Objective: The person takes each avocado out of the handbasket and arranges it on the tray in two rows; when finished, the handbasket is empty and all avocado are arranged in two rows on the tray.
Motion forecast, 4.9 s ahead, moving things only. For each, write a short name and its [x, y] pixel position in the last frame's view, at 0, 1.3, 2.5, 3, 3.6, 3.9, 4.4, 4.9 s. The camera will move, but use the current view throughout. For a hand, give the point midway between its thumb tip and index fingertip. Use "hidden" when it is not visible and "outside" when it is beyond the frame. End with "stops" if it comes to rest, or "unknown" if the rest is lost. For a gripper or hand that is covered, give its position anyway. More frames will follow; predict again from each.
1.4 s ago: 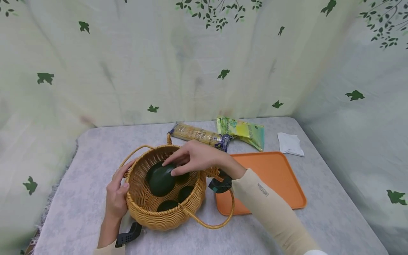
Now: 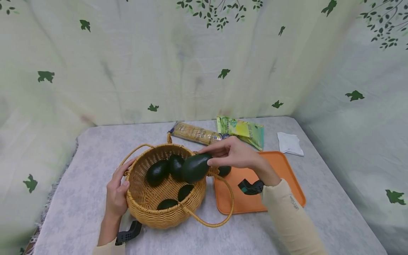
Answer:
dark green avocado: [196, 168] [236, 161] [241, 164] stops
right hand: [198, 158] [238, 152] [237, 155] [231, 152] [232, 153] [234, 155] [227, 145] [205, 145]

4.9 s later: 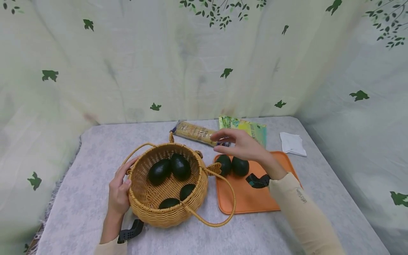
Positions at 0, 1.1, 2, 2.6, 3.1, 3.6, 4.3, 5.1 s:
dark green avocado: [159, 172] [159, 172] [159, 172] [159, 174] [160, 175] [162, 179] [162, 181] [164, 185]
right hand: [207, 144] [163, 157] [144, 166] [145, 167] [149, 171] [151, 172] [150, 175] [150, 182]

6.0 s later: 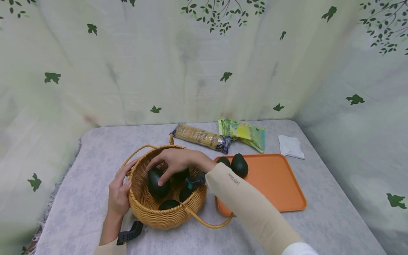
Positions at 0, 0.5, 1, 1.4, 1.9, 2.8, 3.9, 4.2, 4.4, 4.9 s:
dark green avocado: [159, 183] [163, 179] [170, 173] [178, 170] [189, 167] [211, 162] [250, 159] [255, 159] [256, 160] [257, 163]
right hand: [147, 177] [152, 173] [162, 167] [169, 163] [182, 160] [205, 154] [245, 153] [250, 154] [251, 155] [252, 157]

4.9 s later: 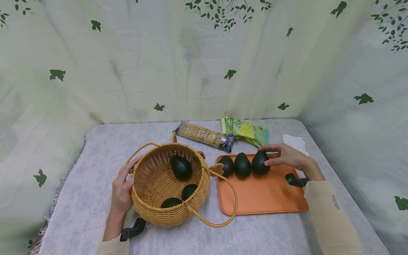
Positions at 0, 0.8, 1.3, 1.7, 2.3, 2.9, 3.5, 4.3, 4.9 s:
right hand: [256, 156] [254, 157] [254, 156] [254, 154] [244, 140] [226, 138] [207, 142] [176, 150] [161, 160]

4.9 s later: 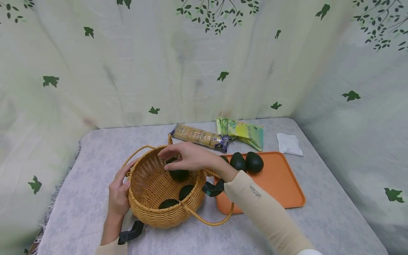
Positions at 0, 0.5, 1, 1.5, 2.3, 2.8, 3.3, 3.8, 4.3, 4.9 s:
dark green avocado: [178, 171] [178, 171] [178, 171] [178, 171] [178, 171] [176, 183] [176, 183] [160, 193] [159, 192] [152, 196]
right hand: [157, 162] [148, 163] [142, 171] [146, 172] [149, 173] [150, 176] [152, 176] [151, 180] [153, 180] [152, 185]

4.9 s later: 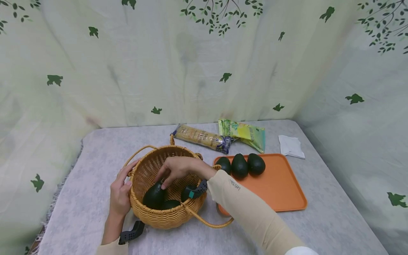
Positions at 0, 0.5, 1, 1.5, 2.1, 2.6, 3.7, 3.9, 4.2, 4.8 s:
right hand: [153, 185] [151, 188] [151, 189] [150, 185] [151, 184] [152, 186] [154, 181] [153, 186] [148, 192] [149, 191]

